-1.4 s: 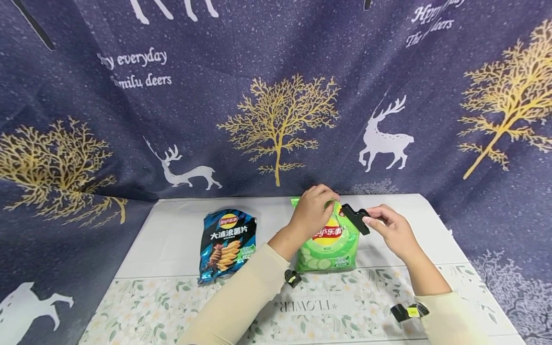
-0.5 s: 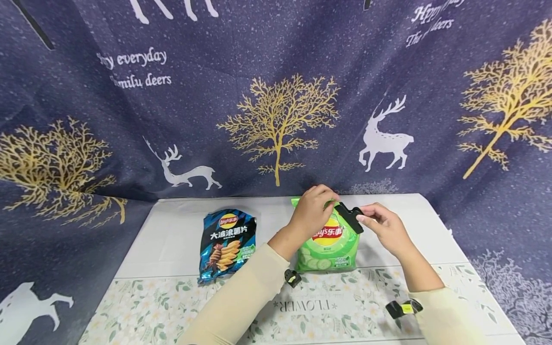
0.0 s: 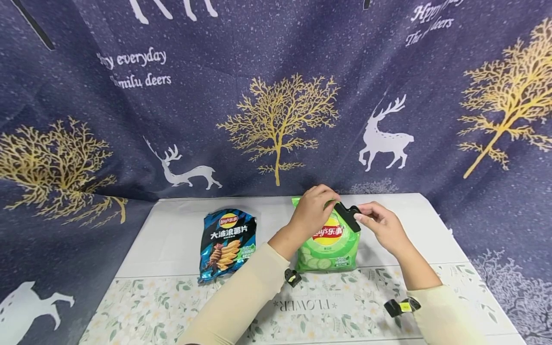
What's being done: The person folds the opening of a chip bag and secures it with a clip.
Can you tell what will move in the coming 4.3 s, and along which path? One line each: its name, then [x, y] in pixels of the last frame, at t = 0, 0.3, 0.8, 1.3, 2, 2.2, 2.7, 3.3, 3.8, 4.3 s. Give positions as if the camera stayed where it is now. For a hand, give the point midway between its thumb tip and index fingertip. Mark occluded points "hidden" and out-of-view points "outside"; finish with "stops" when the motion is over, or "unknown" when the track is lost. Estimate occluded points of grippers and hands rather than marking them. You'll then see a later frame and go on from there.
left hand: [339, 202] [340, 202] [340, 202] [339, 201] [330, 196] [328, 196] [319, 192] [309, 191] [303, 195] [297, 202]

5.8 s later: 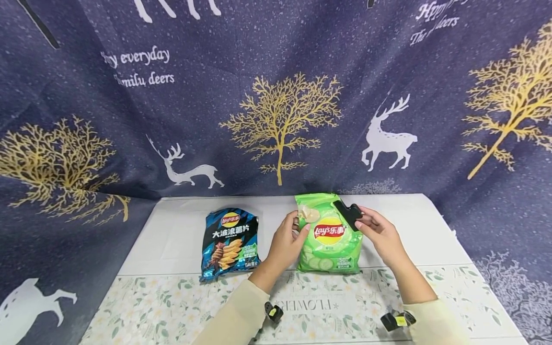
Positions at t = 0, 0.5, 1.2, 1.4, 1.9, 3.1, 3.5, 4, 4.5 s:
left hand: [305, 218] [306, 221] [303, 224] [303, 224] [302, 226] [308, 235] [311, 237] unknown
right hand: [358, 216] [358, 215] [356, 216] [354, 217] [352, 217] [350, 219] [348, 222] stops

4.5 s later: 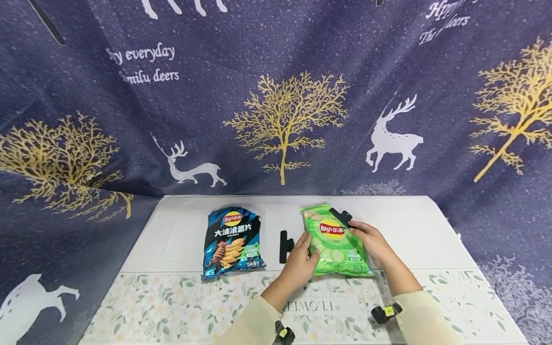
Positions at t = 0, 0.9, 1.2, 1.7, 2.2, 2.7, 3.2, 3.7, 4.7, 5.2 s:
left hand: [314, 240] [309, 235] [306, 232] [301, 228] [296, 224] [287, 223] [278, 221] [265, 219] [247, 219] [242, 222]
right hand: [349, 226] [348, 222] [346, 220] [342, 217] [335, 217] [328, 218] [323, 221] [318, 223] [309, 224] [303, 227]

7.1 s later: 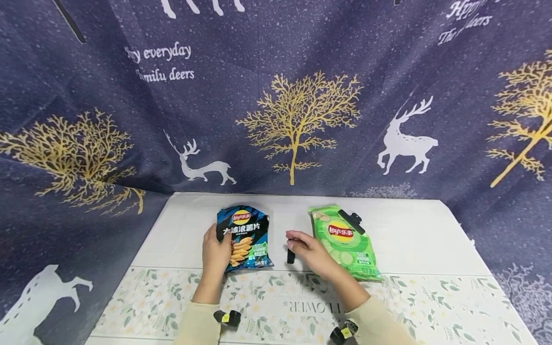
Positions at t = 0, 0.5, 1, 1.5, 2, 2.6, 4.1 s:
blue and black Lay's chip bag: [242, 240] [243, 239] [243, 238] [243, 239] [243, 238] [245, 235] [249, 229]
right hand: [287, 240] [279, 243] [271, 243] [267, 246] [267, 248] [268, 247] [276, 238]

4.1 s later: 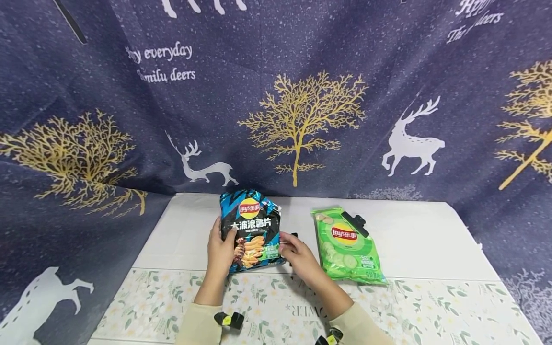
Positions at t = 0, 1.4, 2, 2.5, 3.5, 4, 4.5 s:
left hand: [224, 222] [229, 219] [232, 218] [231, 217] [219, 210] [238, 206] [251, 207]
right hand: [278, 240] [282, 236] [283, 233] stops

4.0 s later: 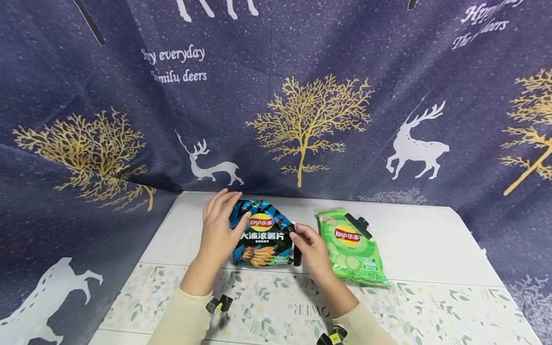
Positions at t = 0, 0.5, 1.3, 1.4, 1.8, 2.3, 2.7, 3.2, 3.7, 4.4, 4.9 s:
left hand: [244, 204] [257, 205] [257, 205] [257, 205] [257, 206] stops

